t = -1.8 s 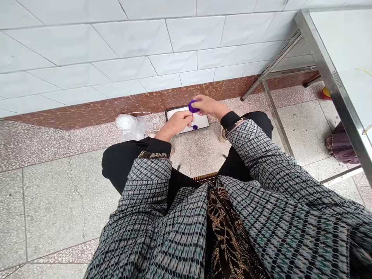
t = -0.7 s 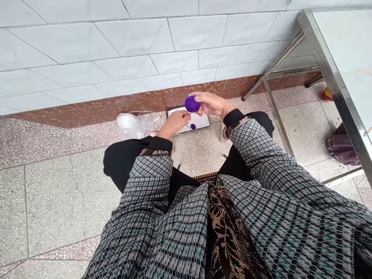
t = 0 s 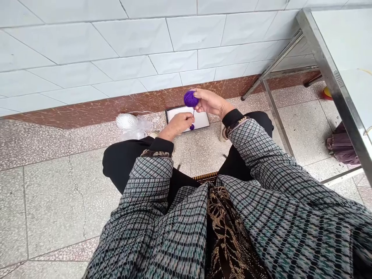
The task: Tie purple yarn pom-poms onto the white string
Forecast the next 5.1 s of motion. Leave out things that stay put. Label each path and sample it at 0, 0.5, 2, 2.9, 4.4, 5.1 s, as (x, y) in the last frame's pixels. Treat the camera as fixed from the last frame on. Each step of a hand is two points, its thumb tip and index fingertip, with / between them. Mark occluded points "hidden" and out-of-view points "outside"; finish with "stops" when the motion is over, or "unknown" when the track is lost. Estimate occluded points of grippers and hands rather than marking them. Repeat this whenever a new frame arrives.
large purple yarn ball: (191, 98) (195, 118) (193, 108) (193, 112) (194, 100) (195, 106)
left hand: (193, 120)/(192, 124) (185, 116)/(185, 120) (192, 120)/(192, 123) (189, 118)/(189, 122) (192, 119)/(193, 124) (192, 118)/(192, 123)
right hand: (188, 94)/(190, 94) (191, 123)/(192, 116) (188, 108)/(187, 105) (188, 112)/(190, 108) (192, 98)/(196, 97) (190, 107)/(194, 104)

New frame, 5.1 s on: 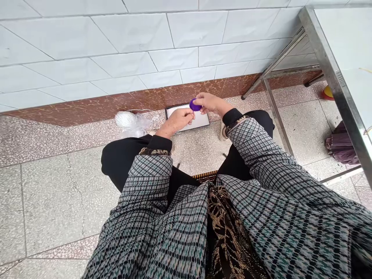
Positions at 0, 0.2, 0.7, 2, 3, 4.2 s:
large purple yarn ball: (195, 105) (194, 92) (197, 117) (194, 96) (191, 104) (194, 115)
right hand: (190, 105)/(194, 102) (190, 85)/(195, 89) (192, 120)/(196, 115) (188, 88)/(193, 92) (186, 101)/(188, 100) (190, 118)/(190, 113)

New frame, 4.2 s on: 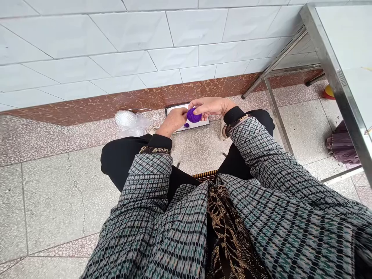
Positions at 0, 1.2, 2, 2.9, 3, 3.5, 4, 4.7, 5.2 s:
large purple yarn ball: (194, 115) (196, 95) (196, 107) (188, 94) (190, 93) (192, 78) (196, 97) (196, 89) (199, 71)
small purple yarn ball: (187, 126) (195, 124) (201, 123) (201, 117) (200, 115) (193, 111) (194, 110) (184, 110) (179, 119)
left hand: (188, 116)/(189, 119) (193, 116)/(193, 121) (190, 113)/(191, 117) (181, 93)/(179, 98) (178, 90)/(177, 95) (192, 100)/(192, 104) (184, 92)/(183, 98) (189, 93)/(186, 98) (192, 95)/(192, 101)
right hand: (190, 117)/(190, 112) (192, 92)/(195, 93) (191, 107)/(193, 104) (187, 95)/(183, 88) (189, 98)/(184, 90) (189, 73)/(191, 74) (196, 102)/(195, 94) (193, 86)/(191, 84) (195, 65)/(198, 70)

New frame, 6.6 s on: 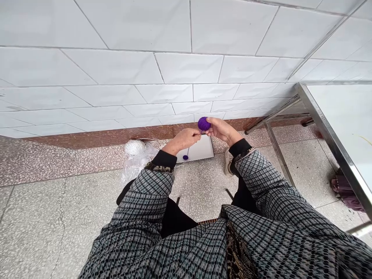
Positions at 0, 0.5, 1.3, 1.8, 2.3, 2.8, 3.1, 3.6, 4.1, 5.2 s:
large purple yarn ball: (204, 123) (205, 133) (204, 141) (207, 122) (205, 133) (205, 126) (203, 141) (202, 127) (203, 131) (202, 136)
small purple yarn ball: (185, 157) (187, 159) (186, 159) (186, 158) (184, 157) (187, 151) (189, 148) (192, 143) stops
right hand: (203, 119)/(203, 121) (201, 133)/(205, 131) (203, 144)/(200, 138) (204, 118)/(206, 119) (200, 135)/(203, 131) (204, 124)/(202, 122) (201, 142)/(198, 136) (202, 126)/(201, 124) (202, 129)/(200, 126) (202, 138)/(199, 131)

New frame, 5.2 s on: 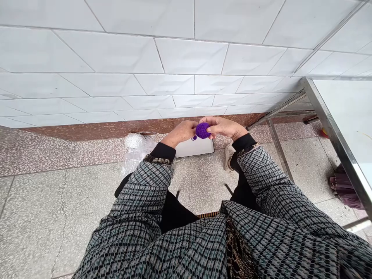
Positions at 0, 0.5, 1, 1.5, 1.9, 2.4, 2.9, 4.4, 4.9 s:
large purple yarn ball: (203, 130) (207, 114) (205, 135) (209, 114) (204, 134) (211, 109) (205, 132) (204, 119) (205, 122)
small purple yarn ball: (194, 137) (190, 144) (194, 152) (200, 152) (205, 149) (205, 150) (200, 151) (210, 148) (208, 149)
left hand: (198, 131)/(198, 134) (201, 131)/(201, 136) (196, 127)/(196, 132) (201, 132)/(200, 137) (193, 123)/(194, 128) (200, 134)/(199, 138) (194, 124)/(195, 129) (198, 126)/(197, 130) (198, 128)/(198, 132)
right hand: (203, 132)/(201, 126) (206, 113)/(209, 113) (203, 137)/(204, 130) (207, 108)/(208, 113) (203, 134)/(202, 129) (209, 102)/(211, 106) (203, 134)/(201, 128) (201, 121)/(201, 117) (201, 120)/(203, 119)

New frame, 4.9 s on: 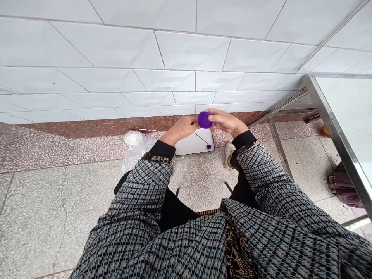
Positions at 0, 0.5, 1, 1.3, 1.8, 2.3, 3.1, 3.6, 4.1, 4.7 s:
large purple yarn ball: (205, 119) (209, 110) (205, 128) (208, 116) (206, 120) (206, 117) (204, 129) (207, 115) (207, 118) (205, 129)
small purple yarn ball: (209, 146) (200, 150) (195, 149) (185, 147) (178, 146) (179, 147) (182, 147) (181, 143) (178, 146) (187, 149)
right hand: (201, 118)/(203, 116) (206, 109)/(210, 110) (203, 130)/(202, 125) (206, 116)/(207, 115) (207, 117)/(203, 115) (204, 115)/(206, 116) (203, 131)/(201, 125) (203, 112)/(204, 111) (203, 118)/(205, 114) (202, 127)/(200, 122)

